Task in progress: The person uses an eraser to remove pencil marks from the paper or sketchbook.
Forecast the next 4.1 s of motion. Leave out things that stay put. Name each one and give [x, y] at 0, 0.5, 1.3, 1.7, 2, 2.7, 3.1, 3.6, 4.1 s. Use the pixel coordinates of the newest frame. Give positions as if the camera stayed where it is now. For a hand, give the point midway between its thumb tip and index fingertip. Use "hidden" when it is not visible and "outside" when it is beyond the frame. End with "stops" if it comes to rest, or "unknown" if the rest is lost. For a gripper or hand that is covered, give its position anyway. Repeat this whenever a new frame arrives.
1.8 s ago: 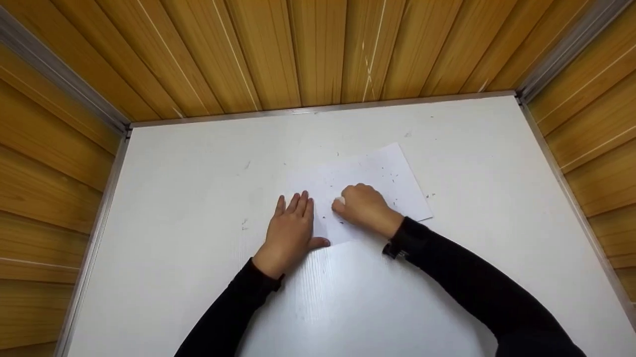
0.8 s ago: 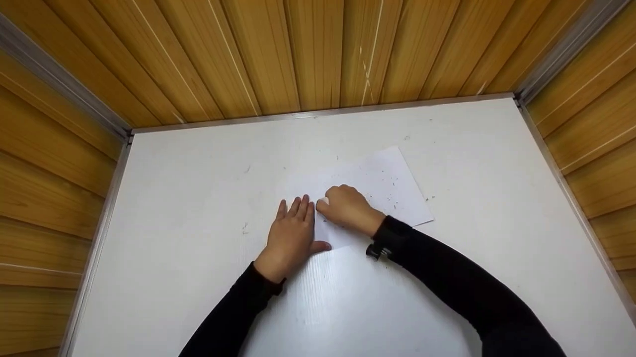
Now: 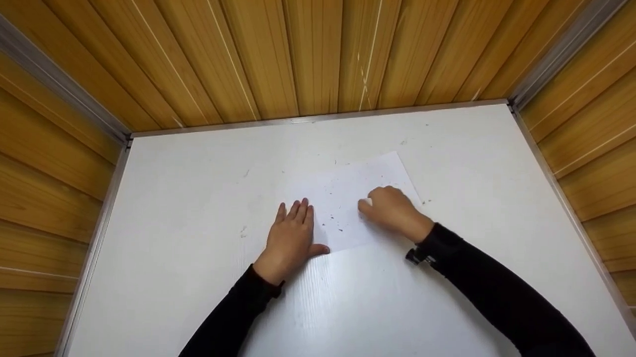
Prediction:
small white eraser: [369, 201] [355, 206] [354, 215] [346, 216] [413, 205] [324, 230] [394, 214] [380, 213] [353, 217]
right hand: [372, 211] [362, 216] [357, 225] [353, 225] [413, 216] [334, 239] [398, 223] [384, 224] [357, 226]

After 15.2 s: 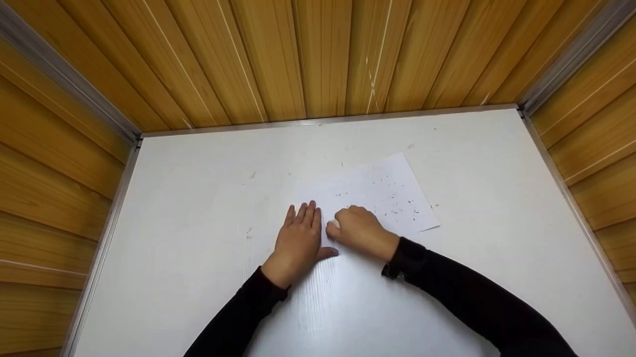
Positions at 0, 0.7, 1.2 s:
small white eraser: [335, 224] [396, 196] [352, 194]
right hand: [342, 233] [400, 206] [359, 203]

